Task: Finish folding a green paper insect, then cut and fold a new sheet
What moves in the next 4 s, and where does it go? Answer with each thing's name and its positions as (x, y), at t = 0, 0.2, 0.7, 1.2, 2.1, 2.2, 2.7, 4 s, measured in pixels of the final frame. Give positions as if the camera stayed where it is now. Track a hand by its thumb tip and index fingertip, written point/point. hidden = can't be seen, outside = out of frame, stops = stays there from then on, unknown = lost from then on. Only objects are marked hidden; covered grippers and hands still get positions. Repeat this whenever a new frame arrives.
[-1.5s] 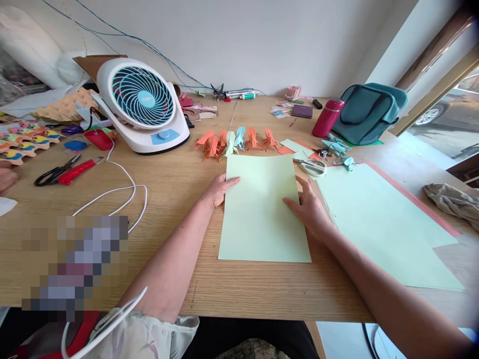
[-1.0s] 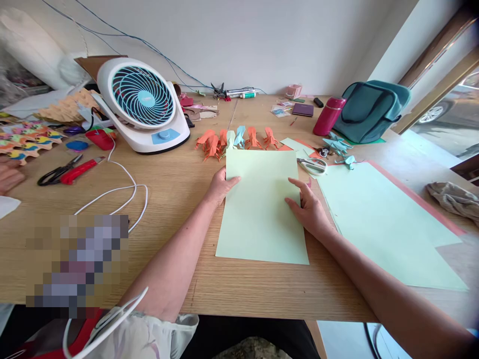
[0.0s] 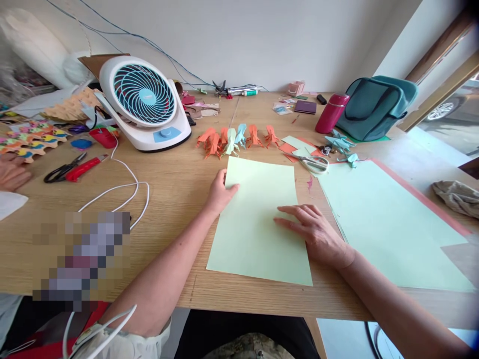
left hand: (239, 186)/(233, 172) (236, 187)/(231, 166) (248, 193)/(250, 196) (243, 181)/(246, 193) (254, 192)/(248, 191) (254, 193)/(249, 192) (262, 201)/(253, 192) (267, 210)/(256, 199)
right hand: (293, 231)/(276, 223) (287, 238)/(271, 227) (300, 238)/(282, 230) (289, 222)/(316, 232) (292, 212)/(294, 201) (292, 210)/(296, 195) (291, 211)/(297, 191) (292, 211)/(293, 193)

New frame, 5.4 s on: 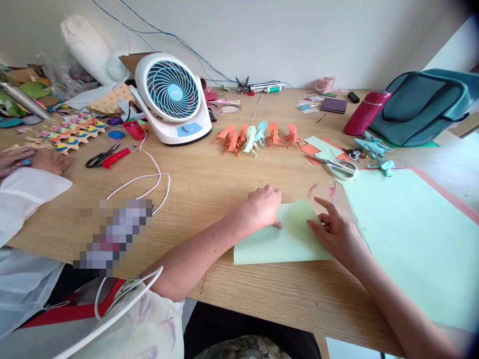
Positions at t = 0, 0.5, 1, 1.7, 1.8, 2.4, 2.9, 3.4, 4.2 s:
light green paper sheet: (283, 235) (281, 235) (280, 236) (279, 227) (279, 225) (288, 220) (290, 222) (303, 204) (307, 200)
left hand: (281, 229)/(275, 204) (281, 227)/(274, 203) (281, 226)/(272, 205) (281, 204)/(278, 203) (281, 203)/(279, 201) (290, 202)/(279, 202) (300, 204)/(282, 203) (282, 187)/(272, 184) (281, 173)/(259, 172)
right hand: (310, 219)/(312, 201) (311, 220)/(311, 201) (310, 221)/(310, 203) (319, 217)/(321, 196) (319, 216)/(324, 194) (333, 206)/(329, 193) (327, 210)/(317, 210) (344, 202)/(332, 200) (348, 201)/(336, 199)

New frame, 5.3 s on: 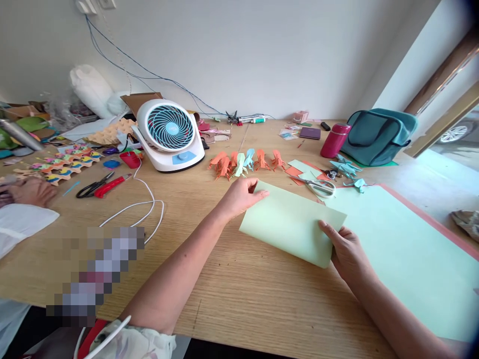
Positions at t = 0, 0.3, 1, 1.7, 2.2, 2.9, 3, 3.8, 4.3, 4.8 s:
left hand: (269, 194)/(257, 197) (272, 194)/(253, 198) (271, 194)/(251, 198) (271, 194)/(253, 198) (271, 194)/(258, 199) (274, 195)/(254, 199) (273, 195)/(255, 200) (271, 196)/(257, 200) (273, 197)/(267, 197) (273, 213)/(267, 212)

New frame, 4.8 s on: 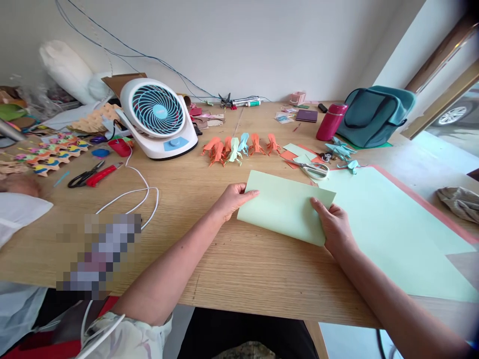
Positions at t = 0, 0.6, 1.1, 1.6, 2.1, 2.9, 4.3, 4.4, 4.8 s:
light green paper sheet: (285, 207) (283, 207) (276, 207) (278, 209) (280, 210) (278, 211) (282, 241) (284, 241) (284, 229)
left hand: (264, 194)/(260, 194) (263, 197)/(258, 198) (257, 197)/(250, 200) (257, 200)/(251, 200) (255, 200)/(252, 201) (254, 199)/(252, 199) (259, 215)/(259, 214) (259, 216)/(259, 215) (257, 204)/(251, 208)
right hand: (311, 199)/(309, 202) (310, 199)/(307, 203) (312, 199)/(310, 206) (311, 201)/(312, 208) (309, 201)/(310, 205) (309, 201)/(311, 207) (277, 208)/(286, 213) (274, 208)/(284, 215) (282, 201)/(291, 209)

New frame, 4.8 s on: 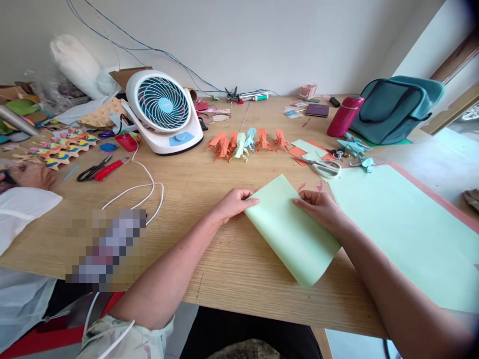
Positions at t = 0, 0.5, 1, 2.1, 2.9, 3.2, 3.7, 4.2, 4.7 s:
light green paper sheet: (293, 229) (285, 218) (293, 226) (281, 237) (286, 235) (288, 236) (288, 240) (286, 248) (279, 254)
left hand: (264, 202)/(257, 206) (263, 192)/(255, 189) (270, 201)/(260, 195) (266, 222)/(272, 218) (273, 229)/(278, 218) (274, 229)/(277, 218) (278, 232)/(279, 219) (284, 248)/(274, 231) (282, 258)/(275, 235)
right hand: (291, 200)/(300, 208) (291, 194)/(302, 202) (293, 199)/(310, 205) (283, 206)/(277, 198) (315, 243)/(310, 228) (328, 225)/(320, 217) (292, 211)/(283, 208) (285, 218)/(274, 217) (292, 235)/(277, 228)

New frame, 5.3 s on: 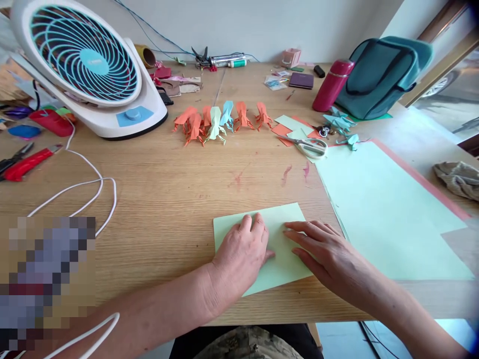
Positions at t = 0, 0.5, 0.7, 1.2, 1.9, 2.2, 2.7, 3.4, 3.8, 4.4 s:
left hand: (271, 252)/(262, 226) (266, 245)/(270, 224) (263, 240)/(269, 225) (271, 244)/(268, 229) (281, 270)/(270, 227) (282, 274)/(272, 226) (279, 274)/(272, 224) (277, 279)/(271, 225) (276, 277)/(270, 230) (274, 276)/(273, 227)
right hand: (297, 248)/(282, 239) (290, 258)/(277, 249) (288, 272)/(274, 260) (288, 300)/(278, 283) (303, 314)/(289, 297) (302, 306)/(288, 286) (293, 307)/(285, 283) (332, 252)/(322, 233) (327, 270)/(313, 254) (286, 317)/(283, 290)

